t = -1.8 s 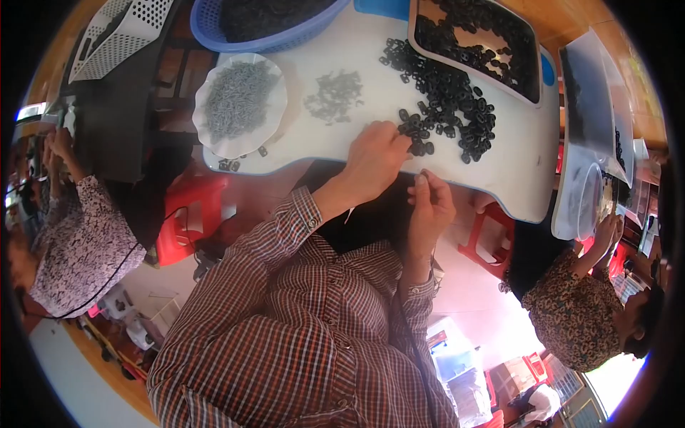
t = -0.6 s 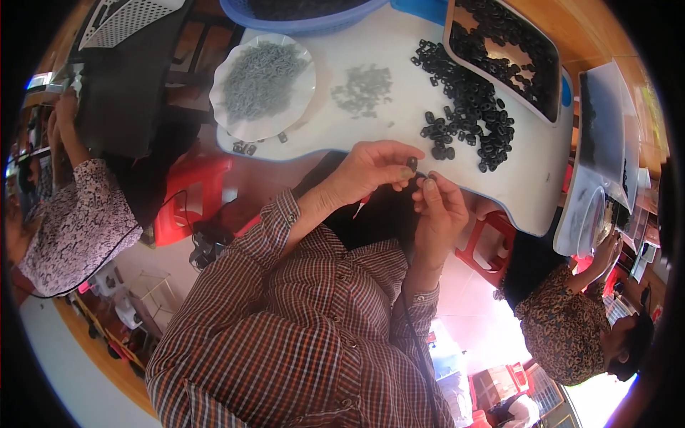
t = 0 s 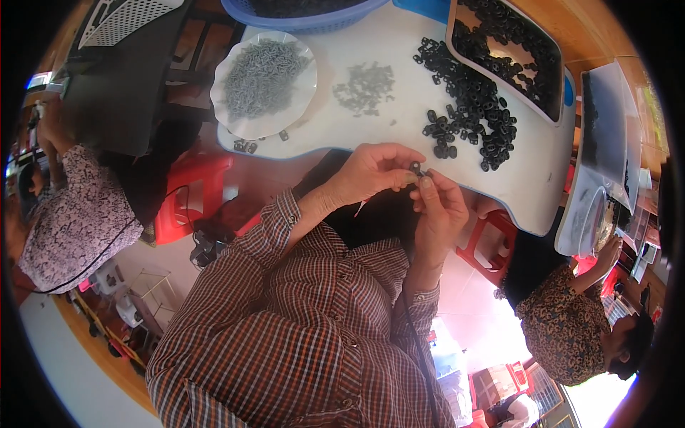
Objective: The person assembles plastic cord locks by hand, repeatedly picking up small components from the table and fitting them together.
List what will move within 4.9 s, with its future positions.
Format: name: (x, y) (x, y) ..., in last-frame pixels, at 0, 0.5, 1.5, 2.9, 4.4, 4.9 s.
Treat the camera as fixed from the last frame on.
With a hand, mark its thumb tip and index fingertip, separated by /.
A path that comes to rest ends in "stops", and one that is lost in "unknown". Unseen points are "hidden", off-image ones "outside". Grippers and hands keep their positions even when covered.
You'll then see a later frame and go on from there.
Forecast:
black plastic cord lock half: (425, 173) (423, 174) (420, 175) (415, 178) (410, 173) (351, 42)
black plastic cord lock half: (415, 167) (416, 169) (412, 173) (408, 176) (404, 171) (348, 41)
left hand: (412, 178)/(423, 159) (413, 182)/(422, 163) (409, 183)/(419, 166) (402, 186)/(415, 171) (402, 183)/(411, 169) (351, 51)/(349, 33)
right hand: (428, 179)/(430, 171) (426, 178)/(427, 171) (423, 180)/(416, 180) (421, 182)/(414, 182) (413, 177)/(408, 177) (490, 237)/(502, 223)

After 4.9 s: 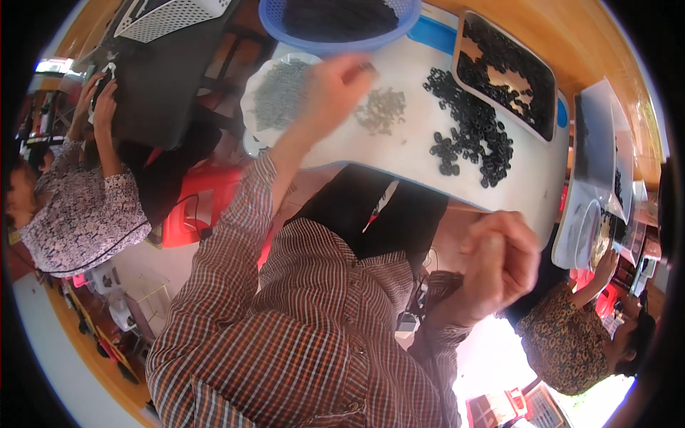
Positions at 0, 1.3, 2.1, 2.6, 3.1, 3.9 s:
left hand: (369, 75)/(367, 60) (366, 136)/(368, 132) (371, 132)/(369, 129) (371, 132)/(372, 128) (369, 131)/(370, 128) (381, 137)/(383, 132)
right hand: (490, 230)/(499, 215) (418, 199)/(417, 188) (402, 203)/(401, 194) (400, 203)/(400, 195) (398, 200)/(397, 193) (405, 184)/(404, 175)

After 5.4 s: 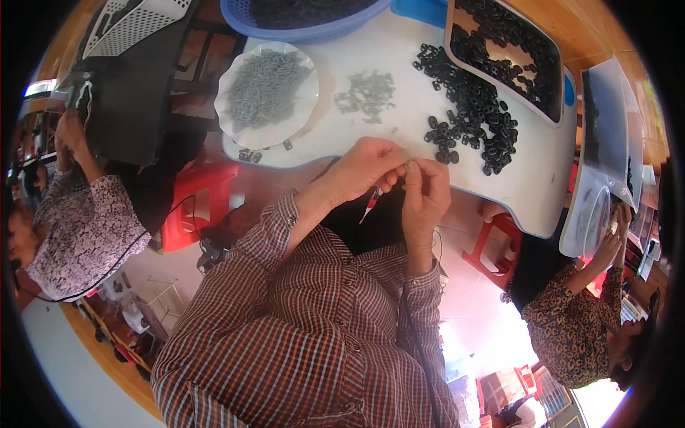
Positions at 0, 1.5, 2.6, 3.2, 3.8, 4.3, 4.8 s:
black plastic cord lock half: hidden (441, 145) (423, 153) (414, 164) stops
right hand: (412, 165)/(416, 162) (438, 150)/(444, 142) (424, 156)/(427, 152) (420, 169)/(420, 161) (421, 167)/(420, 160) (419, 169)/(419, 163) (417, 172)/(419, 167)

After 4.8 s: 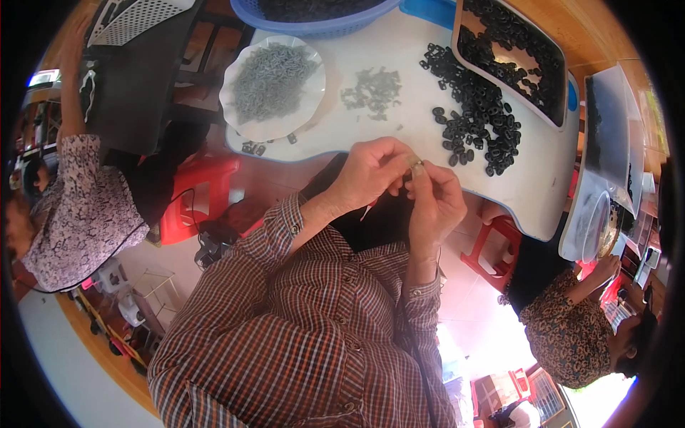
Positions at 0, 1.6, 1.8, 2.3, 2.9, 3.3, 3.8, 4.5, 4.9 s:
black plastic cord lock half: (418, 164) (426, 168) (430, 168) (431, 170) (433, 172) (431, 172) (428, 172) stops
black plastic cord lock half: (438, 111) (438, 111) (438, 111) (432, 126) (424, 143) (417, 153) (416, 160) stops
left hand: (410, 157)/(414, 163) (417, 158)/(415, 160) (422, 126)/(431, 120) (426, 123)/(429, 111) (416, 147)/(430, 131) (411, 159)/(425, 142) (413, 172)/(424, 152) stops

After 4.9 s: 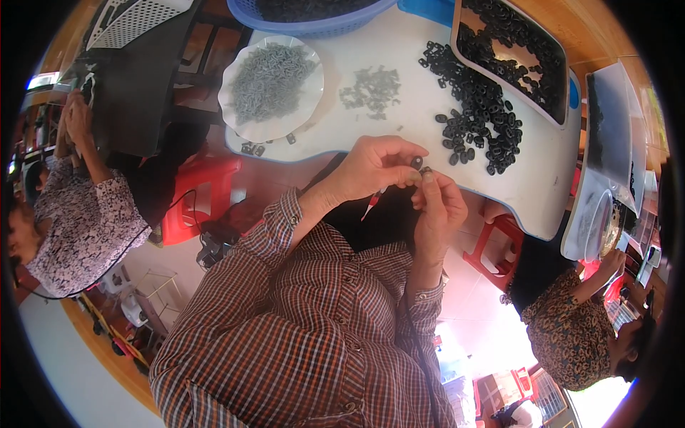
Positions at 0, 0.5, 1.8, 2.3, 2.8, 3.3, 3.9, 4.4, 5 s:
black plastic cord lock half: (425, 170) (422, 172) (415, 178) (414, 180) (411, 181) (406, 189) (407, 180) stops
black plastic cord lock half: (416, 163) (416, 168) (409, 175) (408, 177) (406, 179) (403, 187) (400, 178) (399, 170) (401, 172)
left hand: (417, 176)/(424, 155) (413, 177)/(422, 160) (405, 186)/(414, 174) (405, 187)/(415, 174) (405, 188)/(412, 176) (400, 195)/(410, 185) (399, 188)/(406, 175) (395, 180)/(407, 165) (398, 183)/(409, 168)
right hand: (431, 176)/(425, 172) (427, 176)/(421, 177) (420, 181)/(413, 181) (419, 180)/(412, 185) (415, 183)/(413, 185) (411, 189)/(411, 193) (412, 183)/(405, 184) stops

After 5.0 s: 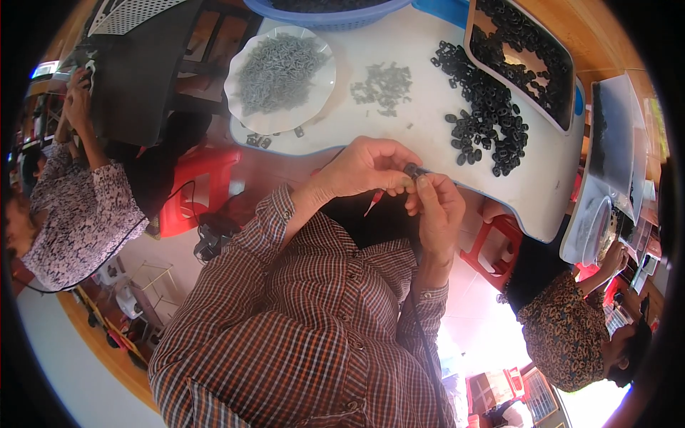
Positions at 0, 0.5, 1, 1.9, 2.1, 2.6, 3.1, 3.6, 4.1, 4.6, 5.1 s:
black plastic cord lock half: (420, 173) (418, 176) (415, 178) (411, 191) (420, 184) (414, 176) (363, 19) hidden hidden hidden hidden
black plastic cord lock half: (411, 169) (411, 175) (409, 176) (409, 189) (418, 183) (412, 174) (360, 18) hidden hidden hidden hidden
small grey spring: hidden hidden hidden hidden hidden hidden hidden hidden hidden (391, 134) (423, 147)
left hand: (407, 180)/(418, 165) (407, 186)/(418, 172) (406, 186)/(417, 174) (406, 196)/(418, 187) (416, 193)/(427, 182) (412, 182)/(422, 172) (368, 30)/(362, 13) (360, 106)/(362, 101) (368, 113)/(366, 108) (385, 133)/(386, 129) (418, 146)/(423, 145)
right hand: (425, 178)/(418, 182) (420, 181)/(415, 184) (418, 181)/(414, 185) (415, 189)/(415, 193) (425, 184)/(421, 191) (422, 180)/(418, 185) (419, 182)/(415, 187) (416, 183)/(412, 186) (412, 183)/(409, 187) (472, 161)/(473, 159) (471, 139)/(474, 134)

